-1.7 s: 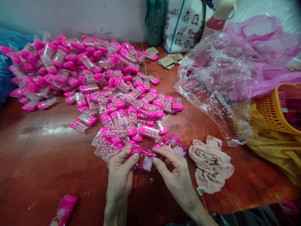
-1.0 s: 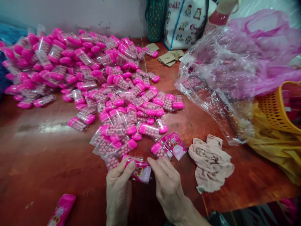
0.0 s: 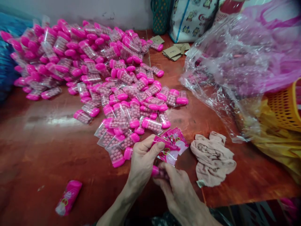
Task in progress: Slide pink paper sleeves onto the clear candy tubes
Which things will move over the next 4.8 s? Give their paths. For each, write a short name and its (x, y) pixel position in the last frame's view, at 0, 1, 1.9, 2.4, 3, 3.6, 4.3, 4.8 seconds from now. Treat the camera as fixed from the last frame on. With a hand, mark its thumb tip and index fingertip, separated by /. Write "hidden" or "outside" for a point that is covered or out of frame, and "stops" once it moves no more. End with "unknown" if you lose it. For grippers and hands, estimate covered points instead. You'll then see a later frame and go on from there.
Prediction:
pink printed sleeve: (166, 151) (159, 143) (155, 144) (153, 143) (152, 144) (148, 141) (154, 144) (156, 144)
clear candy tube with pink cap: (161, 173) (183, 153) (179, 153) (176, 150) (174, 149) (169, 150) (180, 160) (182, 164)
left hand: (164, 142)/(167, 147) (154, 135)/(162, 133) (151, 135)/(157, 135) (148, 135)/(152, 134) (150, 139)/(156, 138) (154, 140)/(150, 132) (167, 148)/(165, 142) (169, 152)/(171, 146)
right hand: (160, 176)/(155, 173) (171, 158)/(173, 153) (169, 160)/(166, 147) (167, 160)/(164, 147) (167, 158)/(164, 146) (162, 158)/(159, 148) (165, 163)/(163, 152) (167, 165)/(165, 154)

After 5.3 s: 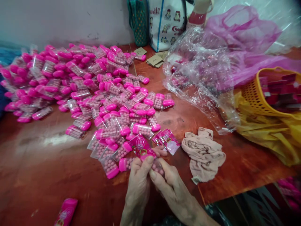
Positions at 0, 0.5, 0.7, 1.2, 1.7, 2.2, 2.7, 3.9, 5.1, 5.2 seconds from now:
pink printed sleeve: (142, 147) (142, 142) (147, 141) (156, 141) (156, 136) (170, 141) (174, 137) (164, 134) (169, 139) (164, 133)
clear candy tube with pink cap: (155, 163) (154, 160) (157, 160) (157, 161) (154, 154) (161, 156) (163, 155) (154, 150) (160, 154) (159, 150)
left hand: (155, 155)/(160, 154) (146, 153)/(154, 149) (150, 154)/(156, 150) (155, 155)/(160, 152) (155, 153)/(156, 149) (165, 162)/(163, 156) (167, 162)/(168, 156) (157, 152)/(160, 153) (164, 158)/(165, 153) (162, 156)/(163, 151)
right hand: (153, 172)/(149, 173) (152, 167)/(149, 166) (153, 165)/(149, 161) (162, 150)/(155, 150) (165, 147)/(160, 154) (159, 146)/(161, 153) (162, 144)/(162, 149) (158, 148)/(158, 159) (157, 147)/(150, 147) (151, 154)/(151, 146)

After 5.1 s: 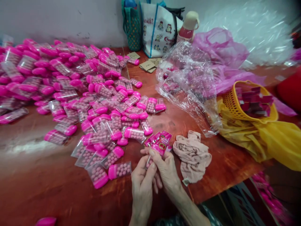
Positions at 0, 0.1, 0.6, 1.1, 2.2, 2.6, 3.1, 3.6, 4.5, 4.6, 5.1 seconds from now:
pink printed sleeve: (161, 143) (157, 137) (141, 151) (142, 153) (127, 151) (136, 153) (137, 153) (131, 150) (128, 157) (128, 160) (125, 155)
clear candy tube with pink cap: (152, 158) (152, 155) (151, 170) (156, 171) (143, 168) (150, 169) (150, 169) (143, 167) (139, 167) (140, 170) (140, 165)
left hand: (156, 162)/(157, 157) (154, 161)/(155, 156) (145, 158)/(147, 159) (148, 161)/(155, 162) (138, 154)/(144, 153) (150, 162)/(156, 163) (141, 162)/(147, 159) (131, 156)/(133, 159) (124, 153)/(121, 153) (124, 153)/(121, 157) (118, 151)/(117, 150)
right hand: (150, 152)/(143, 152) (144, 159)/(143, 150) (145, 177)/(145, 177) (152, 175)/(146, 174) (140, 174)/(138, 175) (147, 173)/(142, 166) (149, 173)/(146, 180) (143, 172)/(141, 183) (143, 169)/(143, 180) (139, 176)/(139, 182) (141, 168)/(142, 175)

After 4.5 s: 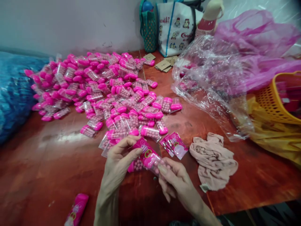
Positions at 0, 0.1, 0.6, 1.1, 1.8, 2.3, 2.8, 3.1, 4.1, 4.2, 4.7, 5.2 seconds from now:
pink printed sleeve: (145, 153) (145, 155) (142, 151) (144, 146) (141, 144) (151, 144) (150, 142) (152, 141) (179, 148) (181, 149) (172, 141) (165, 138)
clear candy tube with pink cap: (155, 164) (156, 167) (156, 161) (157, 160) (151, 158) (151, 164) (150, 160) (151, 158) (162, 162) (162, 163) (164, 156) (160, 153)
left hand: (142, 149)/(139, 148) (142, 148)/(139, 152) (137, 147)/(136, 145) (149, 152)/(150, 149) (147, 153)/(148, 149) (150, 152)/(156, 157) (155, 161)/(156, 159) (156, 158)/(158, 159) (167, 167)/(169, 163) (167, 166)/(169, 164) (166, 162)/(163, 148) (159, 154)/(154, 145)
right hand: (159, 166)/(159, 176) (155, 172)/(155, 178) (157, 164)/(158, 172) (157, 166)/(155, 170) (161, 161)/(155, 152) (165, 161)/(157, 169) (162, 159)/(154, 157) (163, 157)/(157, 161) (164, 150)/(162, 149) (162, 152)/(161, 152) (163, 148)/(159, 151) (165, 150)/(162, 163)

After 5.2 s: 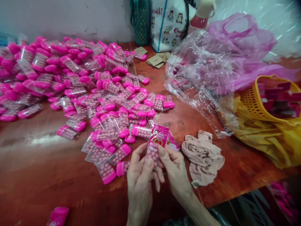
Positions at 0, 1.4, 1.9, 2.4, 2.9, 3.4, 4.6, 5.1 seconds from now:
pink printed sleeve: (158, 138) (138, 154) (135, 159) (125, 190) (131, 223) (134, 214) (69, 216) (70, 212)
clear candy tube with pink cap: (153, 154) (143, 162) (139, 164) (127, 193) (131, 222) (134, 213) (69, 219) (70, 214)
beige cloth rag: (203, 157) (203, 157) (203, 157) (203, 157) (203, 157) (203, 157) (197, 150) (198, 150)
left hand: (152, 157)/(147, 146) (144, 155)/(147, 171) (144, 161)/(145, 178) (144, 181)/(149, 166) (149, 206)/(152, 186) (151, 204)/(157, 190) (90, 215)/(72, 209) (90, 194)/(71, 186)
right hand: (159, 151)/(156, 165) (146, 164)/(147, 177) (145, 167)/(144, 180) (143, 189)/(135, 192) (150, 217)/(142, 218) (146, 217)/(150, 220) (199, 155)/(210, 141) (198, 155)/(210, 142)

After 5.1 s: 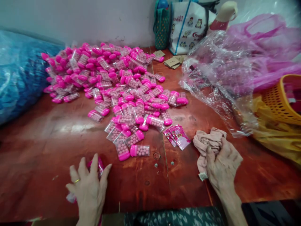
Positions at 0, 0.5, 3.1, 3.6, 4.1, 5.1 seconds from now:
pink printed sleeve: (96, 166) hidden (85, 170) stops
clear candy tube with pink cap: (96, 168) hidden (85, 171) stops
beige cloth rag: (207, 146) (207, 148) (214, 153) stops
pink printed sleeve: (180, 137) (180, 137) (162, 149) (146, 154) (146, 156) (109, 160)
right hand: (207, 148)/(221, 137) (220, 145)/(216, 144) (166, 152)/(166, 151) (152, 160)/(155, 158) (154, 157)/(152, 161) (142, 152)/(146, 142)

